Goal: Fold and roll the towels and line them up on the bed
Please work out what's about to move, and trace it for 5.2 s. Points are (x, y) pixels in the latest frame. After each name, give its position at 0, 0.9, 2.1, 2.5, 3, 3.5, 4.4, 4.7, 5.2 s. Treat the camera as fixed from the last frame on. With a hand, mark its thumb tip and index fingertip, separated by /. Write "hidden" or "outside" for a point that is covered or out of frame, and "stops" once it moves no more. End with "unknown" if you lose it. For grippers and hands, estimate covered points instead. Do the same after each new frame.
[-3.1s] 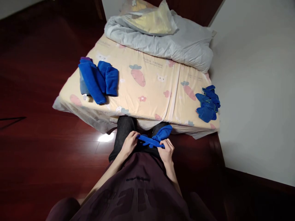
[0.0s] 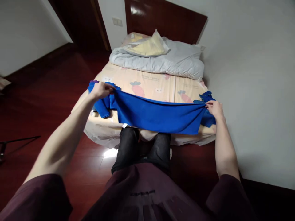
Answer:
blue towel: (159, 117) (156, 109) stops
left hand: (110, 88)/(110, 90) (122, 117)/(123, 116) (139, 112)/(139, 107) (138, 112)/(139, 107) (138, 112)/(139, 107) (137, 112)/(139, 107) (130, 109)/(129, 106) (129, 95)/(129, 95) (131, 95)/(130, 94)
right hand: (206, 103)/(205, 104) (188, 122)/(187, 121) (140, 106)/(141, 103) (147, 110)/(145, 108) (181, 116)/(180, 114) stops

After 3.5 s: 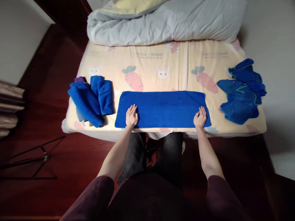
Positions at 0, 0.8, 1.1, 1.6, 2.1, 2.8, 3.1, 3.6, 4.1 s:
left hand: (136, 113)/(137, 106) (126, 111)/(126, 106) (122, 91)/(123, 90) (125, 90)/(124, 88) (132, 99)/(128, 92) stops
right hand: (199, 113)/(198, 107) (198, 114)/(198, 107) (198, 113)/(198, 107) (198, 113)/(198, 107) (199, 113)/(198, 107) (197, 113)/(198, 106) (163, 104)/(164, 97) (147, 102)/(146, 95) (175, 99)/(175, 92)

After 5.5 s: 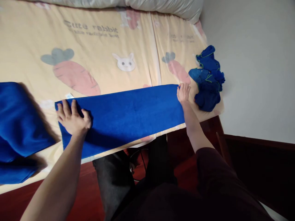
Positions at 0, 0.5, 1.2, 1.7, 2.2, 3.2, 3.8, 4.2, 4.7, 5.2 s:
left hand: (86, 110)/(74, 100) (87, 110)/(74, 100) (88, 110)/(75, 99) (89, 110)/(76, 100) (88, 110)/(75, 100) (86, 109)/(74, 100) (95, 143)/(83, 133) (122, 183)/(118, 172) (132, 196)/(133, 185) (141, 196)/(142, 187)
right hand: (179, 88)/(178, 86) (180, 86)/(180, 84) (183, 90)/(179, 86) (183, 90)/(179, 85) (181, 90)/(178, 84) (173, 93)/(176, 86) (172, 113)/(171, 103) (182, 164)/(183, 150) (183, 174)/(183, 164) (178, 169)/(177, 161)

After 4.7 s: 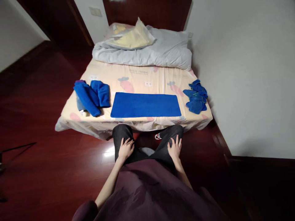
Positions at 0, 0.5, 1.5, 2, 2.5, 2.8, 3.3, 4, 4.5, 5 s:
blue towel: (146, 105) (146, 105) (146, 105) (146, 105) (146, 105) (145, 104) (145, 106) (146, 105) (149, 102) (144, 90)
left hand: (134, 144)/(136, 142) (139, 146)/(141, 146) (152, 119)/(151, 118) (150, 118)/(149, 116) (150, 117)/(149, 115) (149, 114)/(150, 114) (149, 116)/(150, 115) (149, 115)/(150, 114) (148, 113)/(150, 113) (125, 88)/(123, 91)
right hand: (170, 143)/(171, 138) (166, 138)/(167, 134) (166, 136)/(166, 133) (164, 118)/(162, 119) (149, 106)/(147, 107) (147, 104)/(148, 104) (148, 94)/(147, 95) (148, 90)/(147, 90) (150, 82)/(150, 82) (158, 67)/(159, 64)

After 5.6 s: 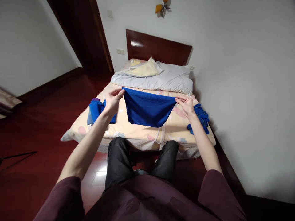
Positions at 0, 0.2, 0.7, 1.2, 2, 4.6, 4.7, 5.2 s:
blue towel: (148, 108) (149, 110) (149, 118) (147, 121) (145, 118) (145, 127) stops
left hand: (125, 89)/(123, 90) (126, 91)/(123, 92) (122, 98)/(118, 96) (129, 101)/(126, 100) (131, 127)/(129, 125) (137, 113)/(136, 111) (136, 112)/(137, 111) (135, 110)/(136, 110)
right hand: (174, 98)/(175, 97) (176, 103)/(178, 101) (180, 111)/(182, 109) (169, 109)/(171, 107) (158, 130)/(159, 129) (156, 113)/(159, 115) (156, 113)/(159, 115) (158, 112)/(159, 112)

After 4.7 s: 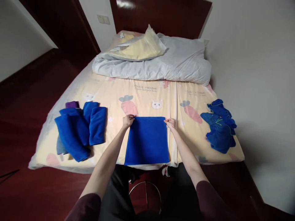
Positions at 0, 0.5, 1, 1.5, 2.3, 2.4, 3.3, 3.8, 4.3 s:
blue towel: (147, 140) (147, 139) (147, 138) (147, 134) stops
left hand: (134, 119)/(135, 117) (133, 116)/(133, 116) (135, 118)/(136, 116) (136, 114)/(136, 109) (147, 127)/(145, 120) (147, 131)/(145, 124) (130, 155)/(128, 145) (123, 165)/(125, 159) (127, 163)/(125, 155)
right hand: (163, 119)/(167, 121) (165, 117)/(166, 117) (163, 118)/(164, 116) (160, 114)/(160, 112) (149, 128)/(150, 120) (148, 133)/(148, 125) (164, 143)/(166, 135) (180, 165)/(179, 159) (170, 163)/(170, 153)

